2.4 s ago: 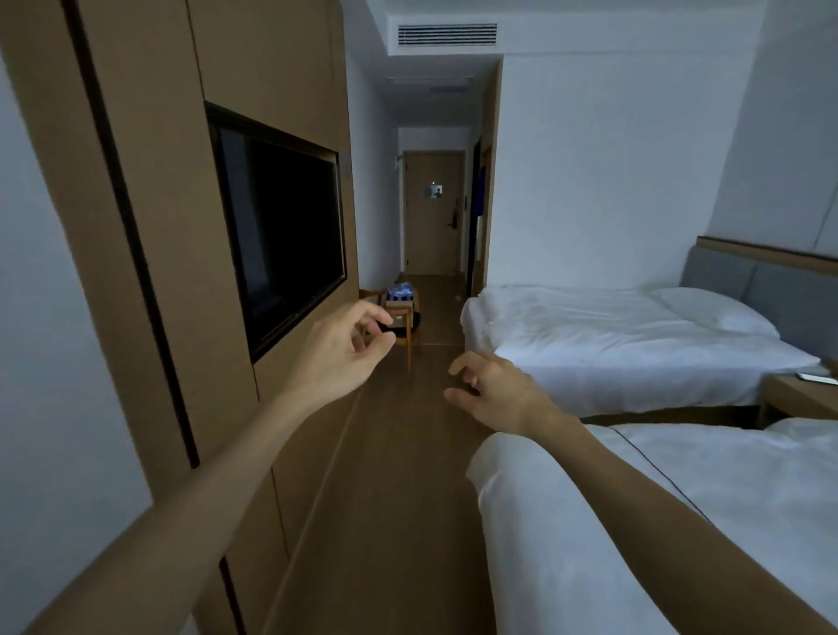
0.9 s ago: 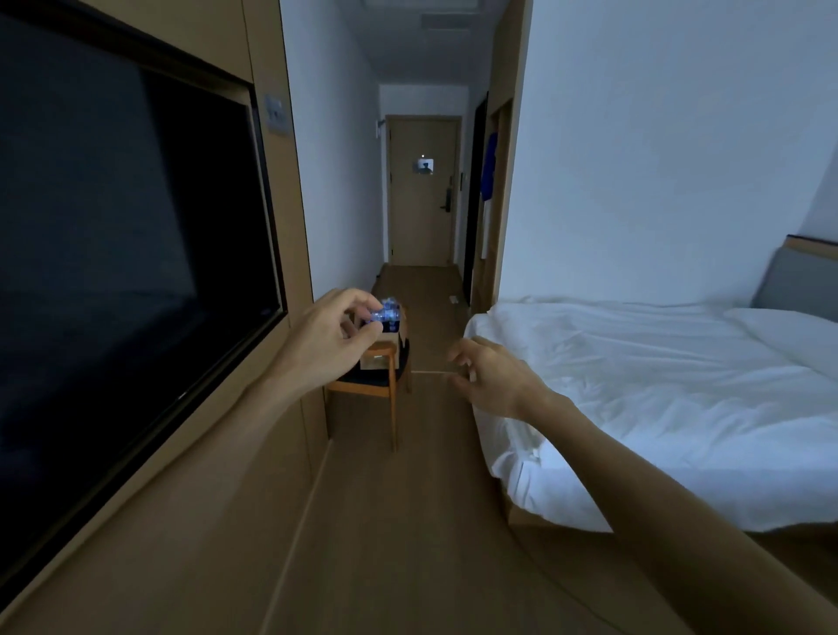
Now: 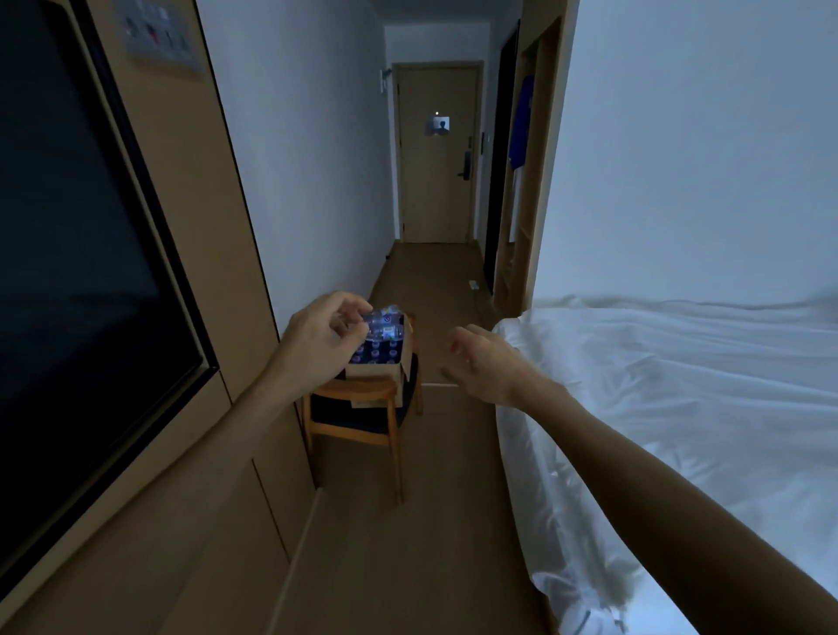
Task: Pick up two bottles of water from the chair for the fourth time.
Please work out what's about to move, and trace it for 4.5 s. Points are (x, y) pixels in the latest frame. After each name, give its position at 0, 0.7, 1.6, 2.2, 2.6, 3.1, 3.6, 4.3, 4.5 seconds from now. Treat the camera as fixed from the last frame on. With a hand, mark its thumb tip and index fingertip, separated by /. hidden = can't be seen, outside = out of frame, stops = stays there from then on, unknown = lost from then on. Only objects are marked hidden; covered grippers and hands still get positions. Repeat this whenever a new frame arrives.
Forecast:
left hand: (362, 325)/(370, 312) (386, 239)/(389, 232) (384, 256)/(386, 253) (358, 300)/(358, 302) (365, 323)/(361, 330) (362, 324)/(357, 330) (361, 328)/(353, 335) (362, 327)/(360, 332) (364, 325)/(364, 328)
right hand: (432, 364)/(439, 350) (422, 267)/(426, 260) (410, 260)/(409, 259) (379, 286)/(378, 287) (371, 301)/(370, 305) (358, 315)/(353, 319) (355, 318)/(352, 322) (358, 327)/(355, 328) (361, 324)/(359, 327)

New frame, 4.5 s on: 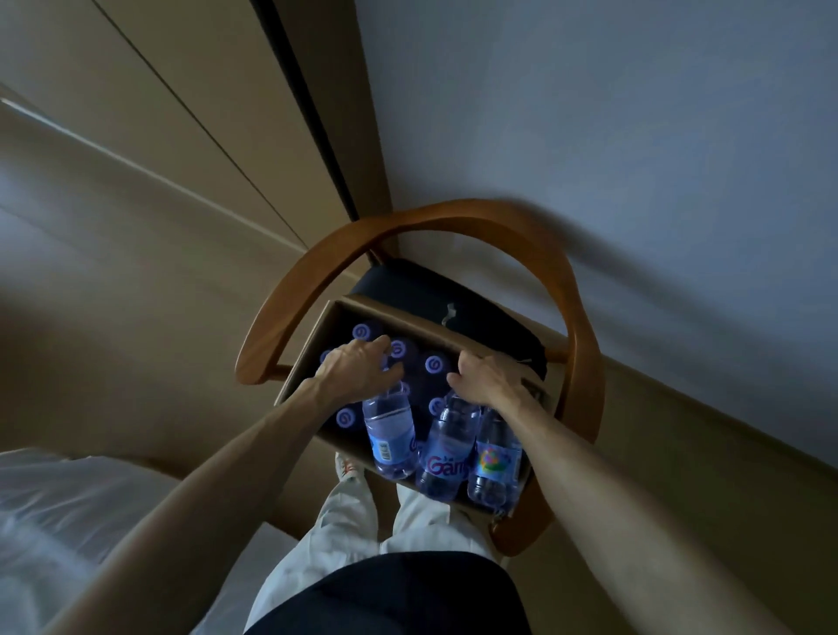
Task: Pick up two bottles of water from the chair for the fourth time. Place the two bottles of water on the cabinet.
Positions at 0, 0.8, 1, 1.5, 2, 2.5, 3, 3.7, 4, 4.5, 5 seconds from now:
clear water bottle with blue label: (389, 427) (151, 412) outside outside outside outside outside outside outside outside outside
clear water bottle with blue label: (448, 446) (280, 392) (64, 354) outside outside outside outside outside outside outside outside
left hand: (400, 366)/(380, 362) (88, 345)/(86, 363) outside unknown
right hand: (452, 372)/(469, 371) (255, 320)/(271, 324) (20, 258)/(39, 261) outside unknown

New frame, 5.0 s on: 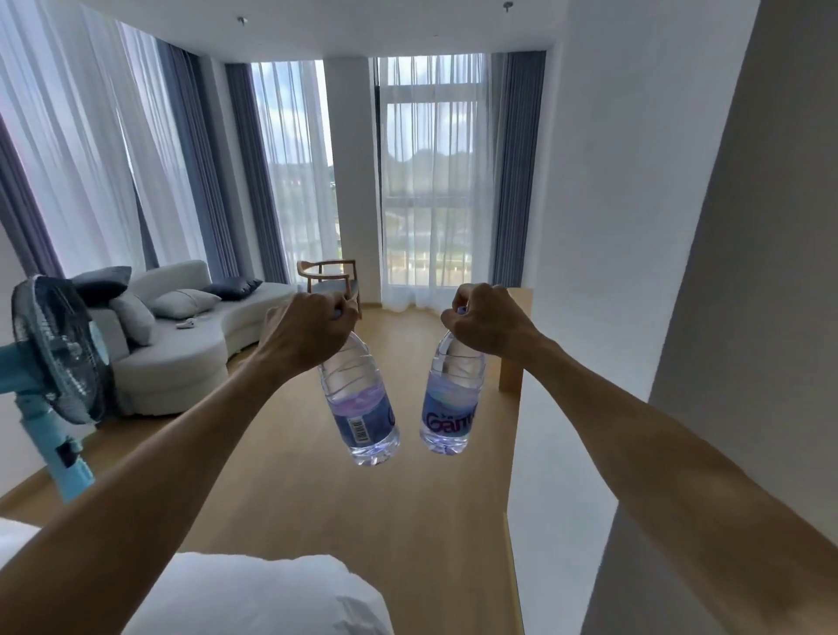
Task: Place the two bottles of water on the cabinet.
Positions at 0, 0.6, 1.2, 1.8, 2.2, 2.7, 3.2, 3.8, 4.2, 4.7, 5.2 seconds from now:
clear water bottle with blue label: (359, 401) (369, 306) (401, 271) (419, 255) (438, 243) (474, 240) (511, 245) (539, 258) (551, 267) (550, 268) (553, 282)
clear water bottle with blue label: (453, 391) (428, 311) (439, 275) (449, 263) (464, 253) (498, 246) (531, 255) (550, 271) (558, 276) (556, 275) (559, 289)
left hand: (353, 298)/(343, 326) (370, 253)/(365, 266) (401, 237)/(397, 245) (421, 229)/(416, 237) (442, 222)/(437, 228) (478, 223)/(471, 226) (519, 233)/(513, 236) (554, 256)/(548, 255) (564, 265)/(560, 266) (555, 268)/(559, 271) (547, 285)/(558, 282)
right hand: (446, 314)/(452, 319) (428, 267)/(432, 271) (438, 246)/(442, 248) (450, 240)/(453, 243) (469, 233)/(471, 236) (504, 229)/(505, 230) (538, 239)/(539, 240) (562, 263)/(561, 262) (564, 269)/(566, 269) (558, 267)/(563, 271) (550, 287)/(563, 287)

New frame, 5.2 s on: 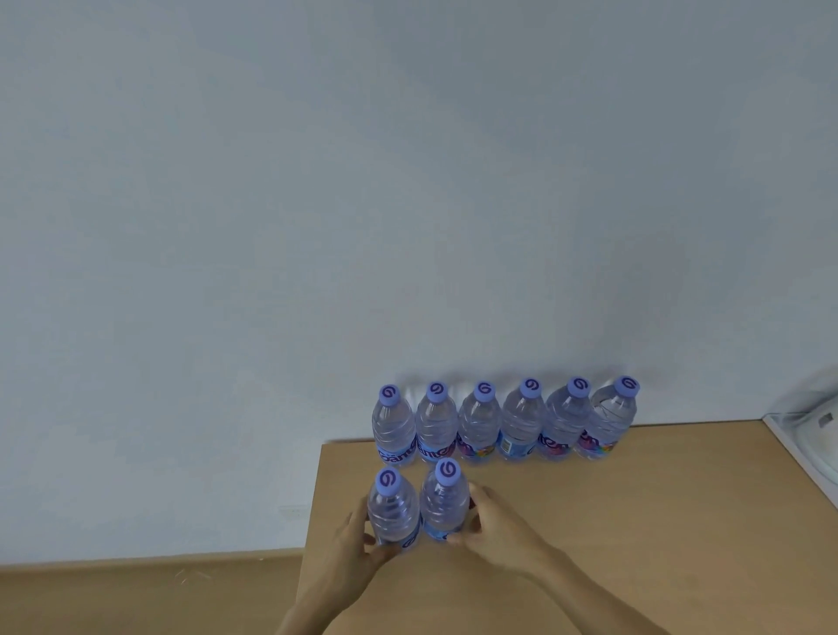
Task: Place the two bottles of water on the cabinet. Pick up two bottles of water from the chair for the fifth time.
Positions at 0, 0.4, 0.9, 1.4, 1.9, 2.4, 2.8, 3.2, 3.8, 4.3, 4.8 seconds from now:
clear water bottle with blue label: (394, 509) (396, 470) (395, 469) (384, 487) hidden hidden hidden hidden hidden hidden hidden
clear water bottle with blue label: (444, 500) (444, 467) (444, 468) (444, 474) (444, 474) hidden hidden hidden hidden hidden hidden
left hand: (402, 545)/(388, 490) (402, 506)/(389, 453) (397, 504)/(382, 455) (390, 426)/(404, 411) (796, 469)/outside unknown
right hand: (443, 539)/(444, 483) (441, 501)/(446, 458) (457, 492)/(456, 466) (491, 466)/(499, 442) outside unknown

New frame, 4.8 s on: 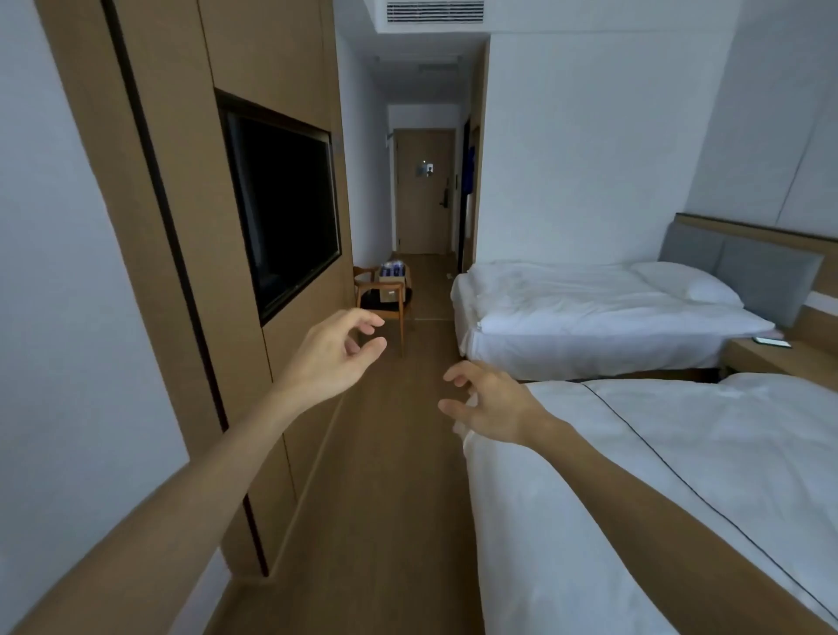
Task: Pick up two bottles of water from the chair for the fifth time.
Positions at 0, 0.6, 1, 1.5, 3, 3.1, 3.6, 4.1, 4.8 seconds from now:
left hand: (382, 340)/(383, 323) (393, 270)/(395, 260) (392, 251)/(394, 244) (390, 229)/(391, 223) (403, 214)/(403, 211) (403, 214)/(404, 212) (406, 219)/(407, 217) (399, 227)/(399, 225) (385, 239)/(385, 240)
right hand: (438, 400)/(443, 376) (427, 306)/(431, 296) (422, 279)/(424, 273) (415, 252)/(417, 247) (416, 226)/(418, 225) (416, 225)/(418, 225) (419, 225)/(420, 226) (412, 232)/(413, 233) (397, 252)/(397, 252)

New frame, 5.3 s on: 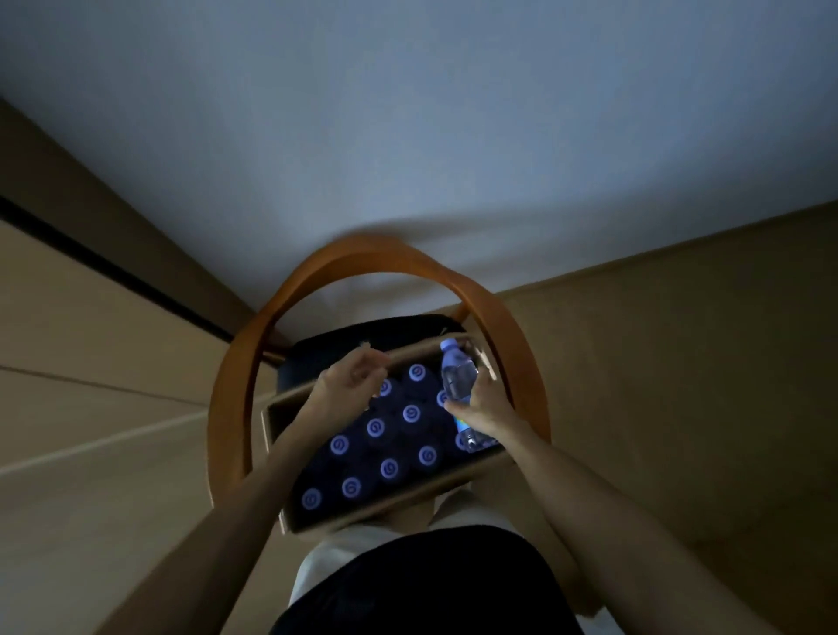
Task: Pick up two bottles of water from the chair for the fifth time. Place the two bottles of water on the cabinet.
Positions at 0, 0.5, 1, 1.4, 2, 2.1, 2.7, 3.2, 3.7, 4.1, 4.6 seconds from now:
water bottle with colorful picture label: (463, 395) (442, 392) (401, 389) (386, 391) (406, 414) (407, 419) (371, 433) (146, 576) outside outside hidden
clear water bottle with blue label: hidden hidden (483, 410) (483, 410) (477, 406) (476, 405) (469, 400) (194, 469) outside outside hidden
left hand: (382, 372)/(388, 363) (388, 349)/(385, 349) (353, 317)/(348, 343) (328, 324)/(323, 348) (338, 358)/(334, 387) (338, 365)/(336, 393) (288, 372)/(289, 402) outside unknown
right hand: (444, 402)/(478, 368) (433, 404)/(433, 361) (399, 403)/(385, 358) (425, 368)/(431, 375) (484, 400)/(462, 391) (482, 402)/(460, 392) (455, 383)/(449, 373) (155, 388)/(177, 365) unknown

